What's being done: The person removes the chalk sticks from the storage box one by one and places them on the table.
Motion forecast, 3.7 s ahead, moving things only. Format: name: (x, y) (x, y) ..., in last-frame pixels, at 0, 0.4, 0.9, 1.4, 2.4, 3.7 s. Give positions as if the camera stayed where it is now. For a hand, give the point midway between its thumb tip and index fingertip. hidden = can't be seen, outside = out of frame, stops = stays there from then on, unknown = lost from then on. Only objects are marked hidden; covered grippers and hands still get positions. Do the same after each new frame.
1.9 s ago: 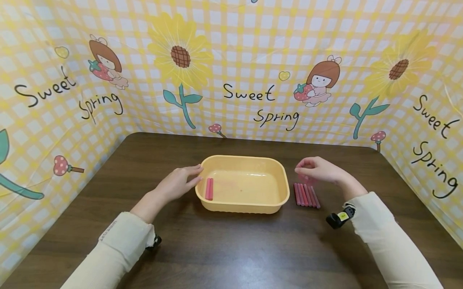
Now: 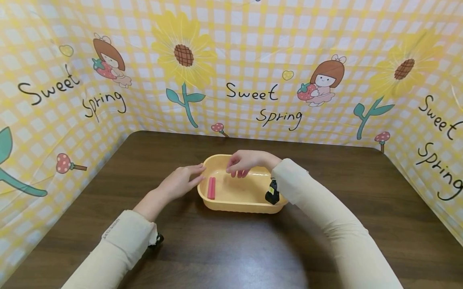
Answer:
reddish-pink chalk stick: (213, 188) (213, 188) (213, 188) (213, 188) (219, 189) (242, 168)
right hand: (220, 172) (213, 175) (211, 181) (209, 182) (211, 184) (232, 163)

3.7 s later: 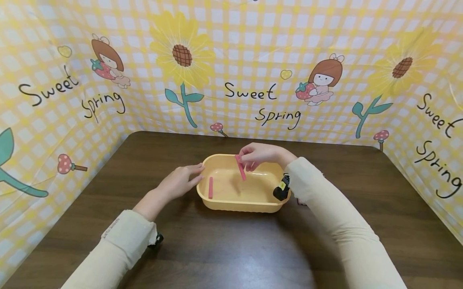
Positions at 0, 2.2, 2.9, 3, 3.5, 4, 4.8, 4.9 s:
reddish-pink chalk stick: (241, 168) (295, 175) (311, 177) (312, 178) (322, 182) (325, 189) (322, 196) (322, 195)
right hand: (232, 163) (282, 168) (297, 172) (298, 173) (308, 177) (312, 183) (311, 189) (311, 188)

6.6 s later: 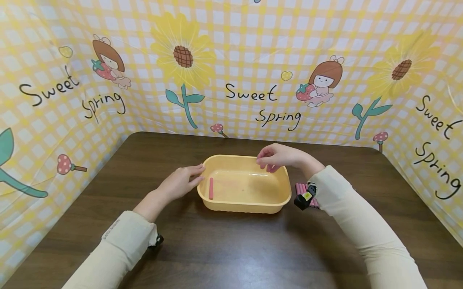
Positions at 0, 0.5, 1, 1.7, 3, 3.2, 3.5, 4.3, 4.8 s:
pink chalk stick: (211, 189) (211, 189) (211, 189) (211, 189) (219, 185) (222, 183) (227, 178) (245, 168) (261, 168)
right hand: (250, 163) (234, 164) (224, 167) (212, 180) (211, 180) (213, 177) (218, 172) (235, 162) (250, 162)

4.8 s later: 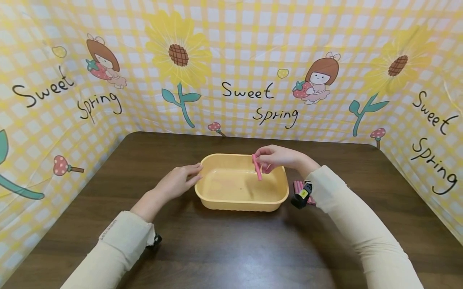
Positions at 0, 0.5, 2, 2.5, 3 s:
pink chalk stick: (258, 167) (272, 170) (311, 180) (322, 182) hidden
right hand: (247, 161) (262, 164) (299, 173) (311, 175) unknown

